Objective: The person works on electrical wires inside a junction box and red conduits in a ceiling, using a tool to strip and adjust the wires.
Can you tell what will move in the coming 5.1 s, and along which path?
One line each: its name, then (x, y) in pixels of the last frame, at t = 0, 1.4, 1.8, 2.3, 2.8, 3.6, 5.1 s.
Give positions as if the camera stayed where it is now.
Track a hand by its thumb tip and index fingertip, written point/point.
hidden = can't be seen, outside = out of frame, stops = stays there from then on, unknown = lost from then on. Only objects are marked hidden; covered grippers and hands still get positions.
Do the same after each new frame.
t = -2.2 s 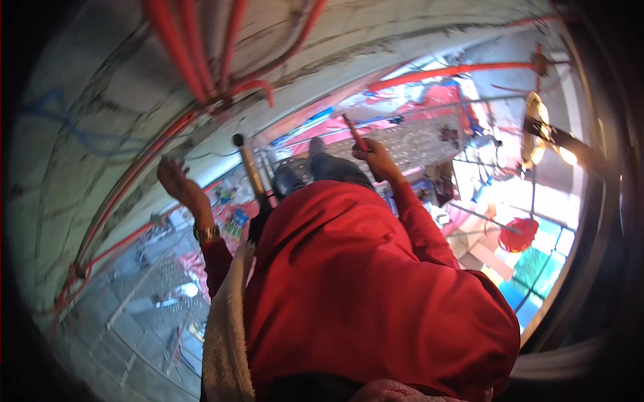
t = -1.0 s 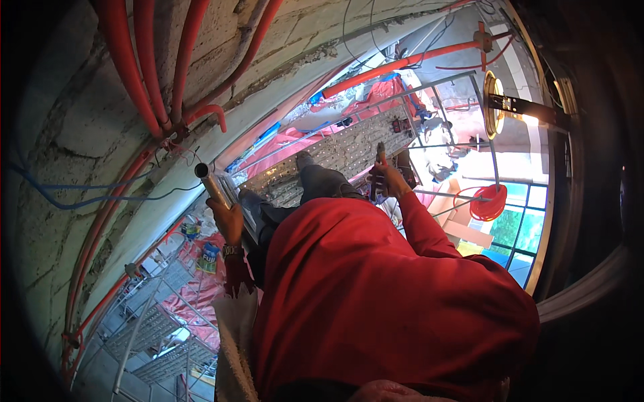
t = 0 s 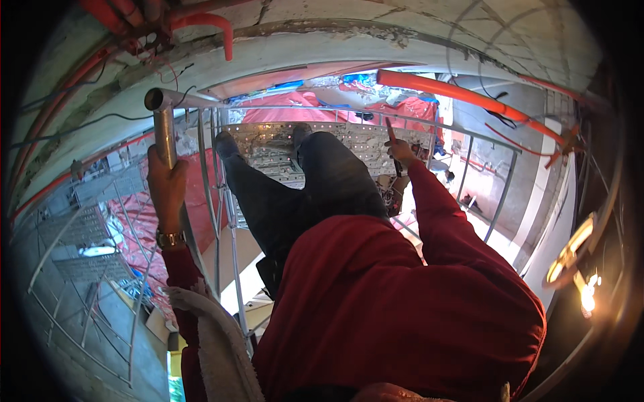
red-handled pliers: (393, 144) (320, 126) (315, 123) (319, 113) (332, 121) (370, 117) (369, 131)
left hand: (182, 155)/(167, 146) (168, 183)/(143, 170) (158, 199)/(131, 183) (180, 164)/(159, 150) (185, 160)/(159, 142) (248, 55)/(245, 40) outside
right hand: (388, 152)/(384, 147) (327, 135)/(316, 123) (320, 130)/(309, 117) (329, 123)/(313, 107) (352, 129)/(344, 120) (387, 145)/(390, 140) (362, 155)/(363, 136)

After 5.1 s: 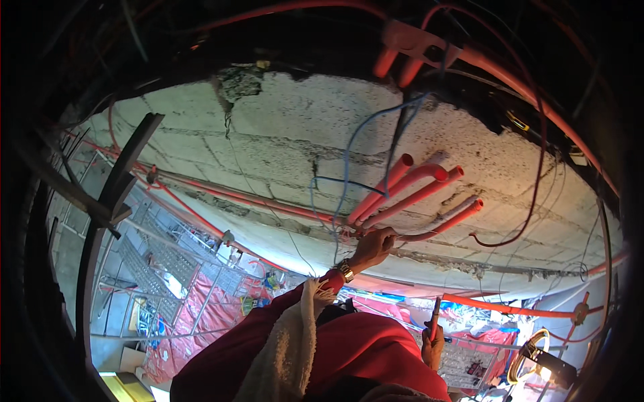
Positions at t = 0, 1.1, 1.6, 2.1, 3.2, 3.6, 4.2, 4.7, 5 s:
red-handled pliers: (434, 322) (405, 256) (431, 263) (447, 272) (409, 273) stops
left hand: (394, 239)/(395, 237) (402, 234)/(402, 229) (375, 239)/(376, 237) (366, 238)/(367, 235) (401, 255)/(408, 249) (404, 254)/(412, 247) (400, 254)/(409, 246) (399, 253)/(407, 246) (401, 259)/(408, 254)
right hand: (425, 333)/(430, 324) (399, 268)/(397, 267) (423, 270)/(420, 277) (439, 277)/(434, 283) (407, 281)/(401, 275) (408, 283)/(402, 272) (408, 283)/(403, 274) (406, 282)/(400, 277) (403, 282)/(386, 287)

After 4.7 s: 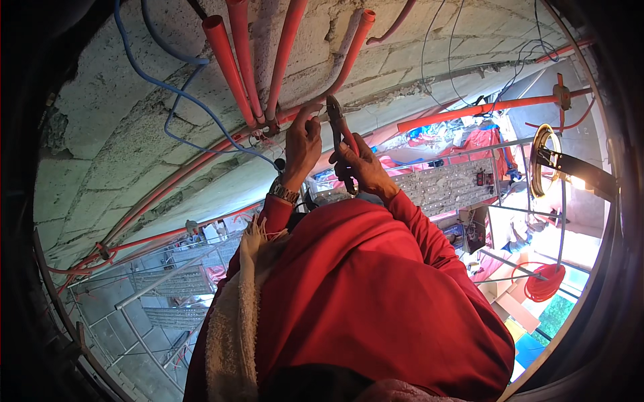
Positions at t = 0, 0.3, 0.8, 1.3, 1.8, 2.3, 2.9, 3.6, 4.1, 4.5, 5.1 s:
red-handled pliers: (341, 132) (343, 135) (344, 141) (351, 138) (304, 142) (289, 164) hidden hidden hidden (291, 168) (291, 168)
short piece of thin wire: (325, 108) (327, 107) (326, 108) hidden hidden hidden hidden hidden (342, 68) (395, 56) (426, 60)
left hand: (316, 120)/(318, 107) (322, 124)/(325, 113) (335, 122)/(329, 122) (314, 114)/(309, 115) (233, 137)/(232, 136) (245, 139)/(247, 134) (271, 82)/(278, 70) (255, 74)/(248, 48) (300, 108)/(318, 57) unknown
right hand: (344, 144)/(337, 141) (342, 145)/(331, 160) (332, 158)/(338, 172) (347, 147)/(340, 158) (300, 152)/(293, 145) (295, 174)/(290, 159) (269, 161)/(255, 156) (256, 169)/(246, 177) (359, 69)/(346, 71) (403, 64)/(387, 62) (420, 71)/(400, 72)

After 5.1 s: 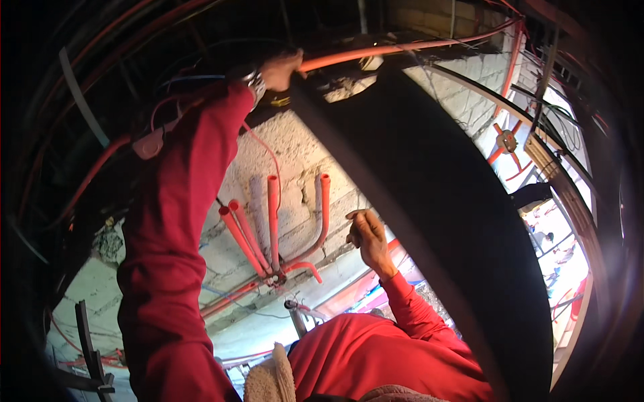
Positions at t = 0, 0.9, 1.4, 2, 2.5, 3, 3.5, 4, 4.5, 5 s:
long red conduit with junction box: (310, 65) (310, 60) (299, 66) (305, 64) (291, 70) (310, 62) (320, 60) (333, 64) (325, 57) (322, 57)
short piece of thin wire: (358, 204) (362, 187) hidden hidden hidden hidden hidden hidden hidden hidden
left hand: (297, 76)/(292, 54) (290, 74)/(293, 48) (271, 73)/(279, 55) (272, 77)/(280, 60) (270, 80)/(280, 58) (295, 79)/(303, 52) (293, 76)/(301, 54) (297, 72)/(303, 52) (287, 71)/(291, 59) (289, 68)/(291, 58)
right hand: (355, 216)/(344, 221) (361, 200)/(351, 204) (302, 75)/(295, 80) (299, 70)/(299, 66) (340, 47)/(336, 50) (354, 53)/(352, 52) (360, 40)/(355, 41) (391, 43)/(387, 39) (381, 49)/(376, 35) (386, 43)/(392, 36)

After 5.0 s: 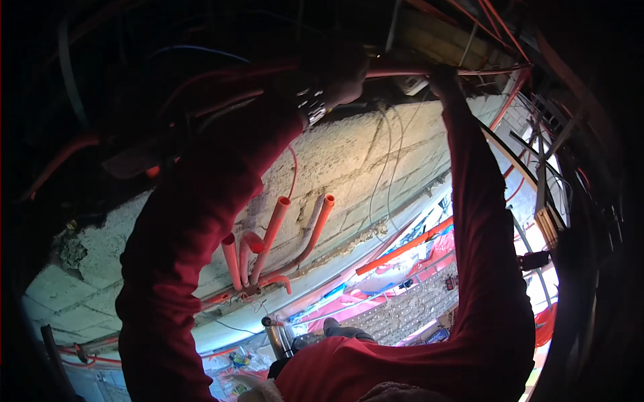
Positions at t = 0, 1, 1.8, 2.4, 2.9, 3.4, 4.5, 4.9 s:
long red conduit with junction box: (374, 71) (391, 64) (380, 58) (374, 63) (370, 66) (356, 65) (369, 61) (375, 65)
short piece of thin wire: hidden hidden hidden hidden hidden hidden (388, 187) (414, 174)
left hand: (356, 78)/(359, 67) (355, 70)/(354, 57) (349, 68)/(345, 57) (345, 72)/(348, 40) (338, 77)/(344, 48) (335, 82)/(341, 48) (338, 72)/(350, 56) (341, 77)/(356, 64)
right hand: (429, 75)/(436, 69) (435, 70)/(441, 65) (451, 54)/(444, 61) (455, 65)/(443, 64) (447, 87)/(448, 76) (372, 181)/(379, 160) (394, 220)/(371, 214) (402, 220)/(388, 199)

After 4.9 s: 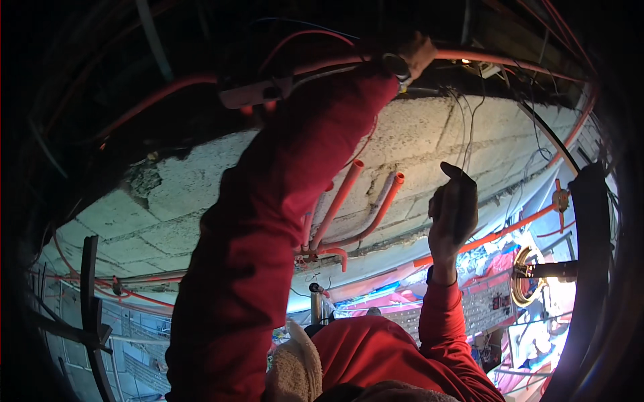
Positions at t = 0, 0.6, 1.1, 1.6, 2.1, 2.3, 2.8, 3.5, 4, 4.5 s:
long red conduit with junction box: (443, 54) (451, 51) (354, 47) (445, 52) (433, 52) (434, 55) (431, 51) (425, 49) (422, 48) (438, 51)
short piece of thin wire: (469, 146) (379, 150) (339, 146) (394, 159) (427, 212) hidden hidden hidden hidden hidden
left hand: (413, 62)/(426, 52) (414, 58)/(419, 51) (434, 52)/(438, 44) (431, 55)/(432, 45) (401, 54)/(408, 41) (413, 56)/(411, 45) (405, 51)/(413, 34) (403, 49)/(406, 37) (402, 48)/(404, 39) (429, 59)/(431, 48)
right hand: (455, 186)/(446, 167) (405, 220)/(385, 172) (354, 259)/(338, 190) (390, 233)/(396, 178) (424, 246)/(418, 231) unknown

